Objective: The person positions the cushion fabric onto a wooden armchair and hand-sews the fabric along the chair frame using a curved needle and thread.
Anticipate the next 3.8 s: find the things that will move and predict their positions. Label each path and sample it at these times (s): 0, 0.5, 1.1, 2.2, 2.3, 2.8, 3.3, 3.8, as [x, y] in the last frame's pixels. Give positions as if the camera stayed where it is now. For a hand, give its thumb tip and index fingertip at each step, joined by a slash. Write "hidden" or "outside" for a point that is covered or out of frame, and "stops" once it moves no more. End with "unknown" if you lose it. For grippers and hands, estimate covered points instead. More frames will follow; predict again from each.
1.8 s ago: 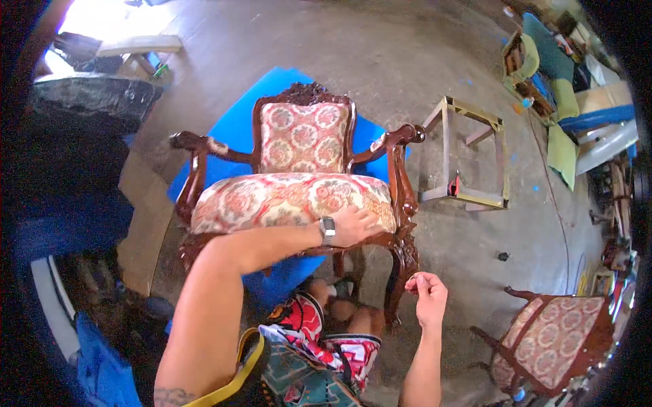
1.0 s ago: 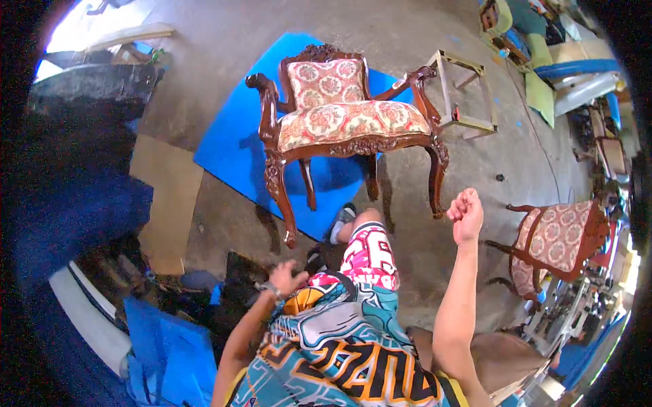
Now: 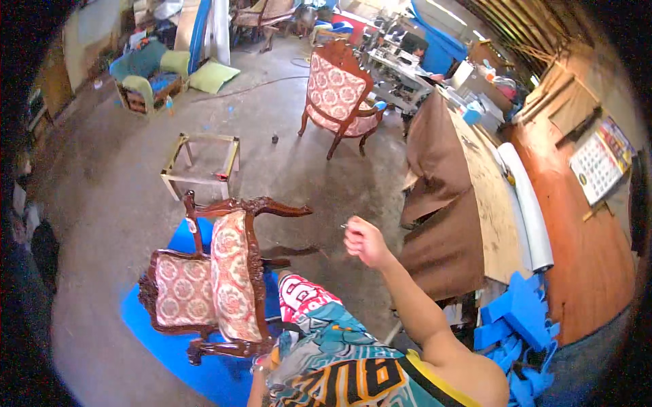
curved needle with thread: [344, 226] [348, 197] [281, 202] [247, 216] stops
left hand: [279, 356]/[275, 352] [240, 322]/[238, 323] [240, 234]/[234, 235] [242, 221]/[240, 218] stops
right hand: [347, 221]/[352, 227] [349, 198]/[352, 204] [282, 201]/[282, 205] [250, 215]/[251, 215] stops

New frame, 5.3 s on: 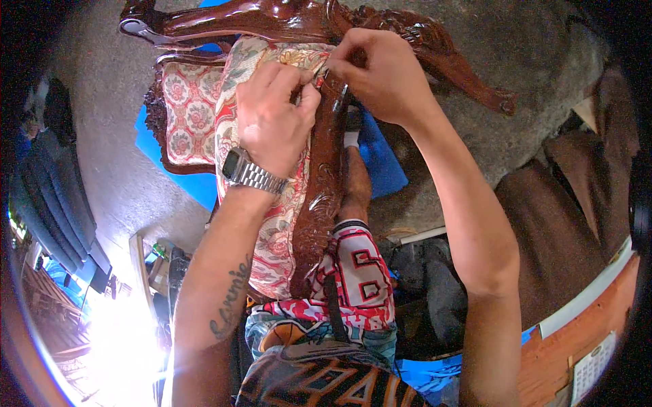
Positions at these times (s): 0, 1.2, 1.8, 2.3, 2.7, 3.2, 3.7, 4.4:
curved needle with thread: [324, 66] [327, 61] [333, 54] [329, 53] [328, 53] [322, 57] [328, 51] [333, 59]
right hand: [333, 62]/[339, 61] [336, 59]/[342, 51] [337, 55]/[346, 48] [336, 55]/[344, 51] [337, 53]/[343, 50] [327, 68]/[336, 63] [330, 55]/[341, 48] [337, 64]/[342, 57]

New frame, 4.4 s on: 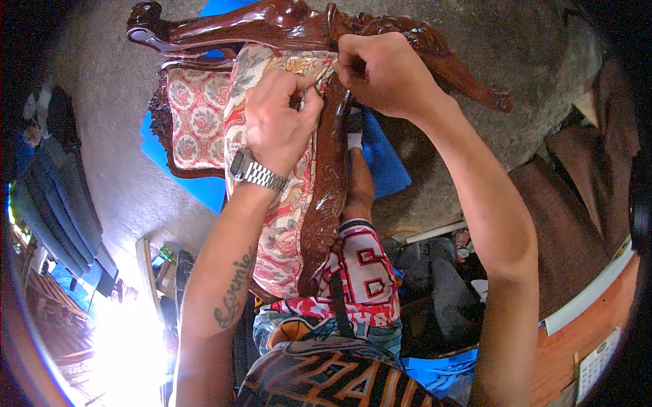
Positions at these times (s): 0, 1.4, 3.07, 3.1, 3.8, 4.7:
curved needle with thread: [334, 65] [326, 62] [322, 70] [322, 69] [367, 118] [307, 99]
left hand: [309, 92]/[309, 86] [309, 91]/[306, 86] [297, 116]/[319, 94] [296, 115]/[318, 92] [322, 96]/[317, 97] [312, 81]/[287, 100]
right hand: [338, 70]/[342, 63] [333, 64]/[342, 65] [330, 74]/[333, 72] [331, 71]/[334, 70] [367, 126]/[374, 118] [311, 108]/[319, 97]

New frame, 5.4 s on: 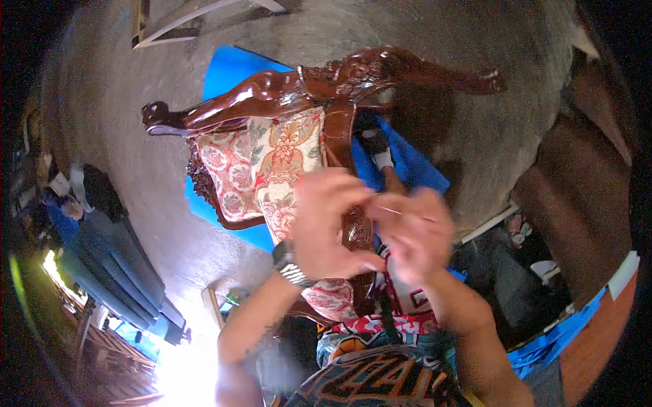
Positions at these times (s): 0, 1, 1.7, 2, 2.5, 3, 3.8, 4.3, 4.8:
curved needle with thread: [399, 213] [467, 197] [327, 129] [320, 124] [323, 121] [318, 127] [314, 120] [307, 119] [358, 235]
left hand: [386, 251]/[368, 194] [332, 199]/[327, 178] [340, 198]/[331, 173] [324, 195]/[315, 176] [326, 197]/[315, 175] [332, 198]/[325, 176] [399, 218]/[374, 180] [304, 177]/[296, 162] [375, 255]/[367, 240]
right hand: [385, 231]/[390, 229] [457, 202]/[465, 207] [341, 127]/[341, 123] [325, 124]/[334, 120] [327, 124]/[336, 120] [323, 124]/[330, 120] [318, 124]/[322, 120] [311, 129]/[317, 114] [358, 256]/[357, 243]

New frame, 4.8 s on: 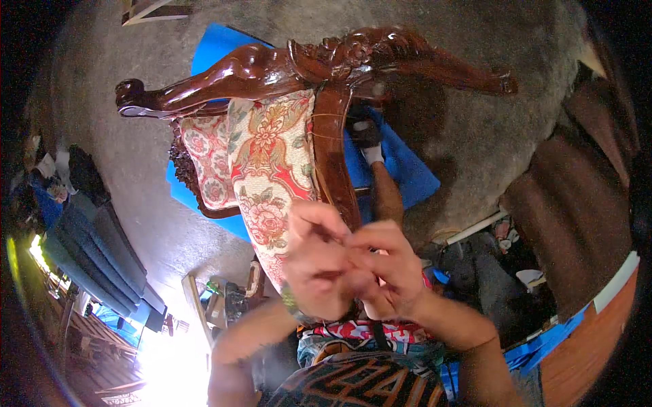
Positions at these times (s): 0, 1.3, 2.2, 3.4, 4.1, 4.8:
curved needle with thread: [351, 247] [503, 275] [383, 242] [318, 198] [324, 202] [381, 183]
left hand: [370, 272]/[363, 255] [325, 225]/[330, 184] [288, 199]/[308, 187] [304, 182]/[306, 139] [305, 171]/[315, 152] [313, 161]/[289, 116]
right hand: [350, 272]/[350, 258] [503, 274]/[506, 279] [380, 241]/[387, 227] [312, 202]/[321, 205] [316, 202]/[324, 207] [365, 184]/[365, 201]

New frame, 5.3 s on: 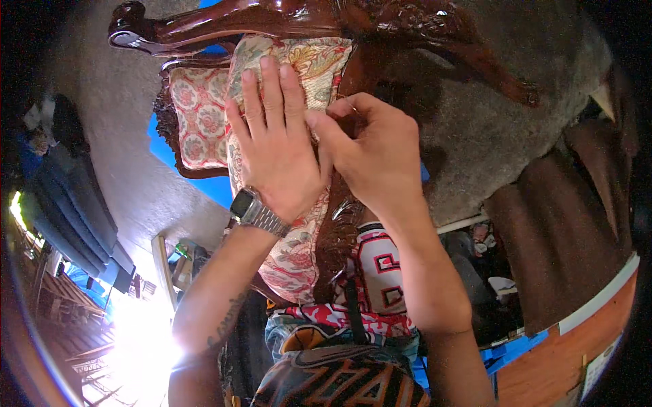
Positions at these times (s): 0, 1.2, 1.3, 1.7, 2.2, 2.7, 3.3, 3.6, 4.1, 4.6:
curved needle with thread: [317, 110] [364, 79] [354, 67] [339, 70] [333, 70] [335, 70] [340, 69] [338, 68] [334, 73] [330, 77]
left hand: [324, 125]/[283, 66] [333, 157]/[318, 99] [331, 156]/[317, 98] [328, 157]/[318, 98] [330, 153]/[327, 100] [331, 153]/[329, 100] [331, 154]/[335, 102] [332, 153]/[334, 101] [332, 152]/[334, 103] [329, 159]/[326, 113]
right hand: [319, 115]/[335, 117] [373, 83]/[373, 85] [365, 76]/[365, 73] [340, 73]/[354, 69] [341, 74]/[364, 74] [343, 76]/[364, 76] [348, 71]/[367, 70] [346, 74]/[364, 73] [345, 65]/[360, 65] [339, 78]/[351, 80]

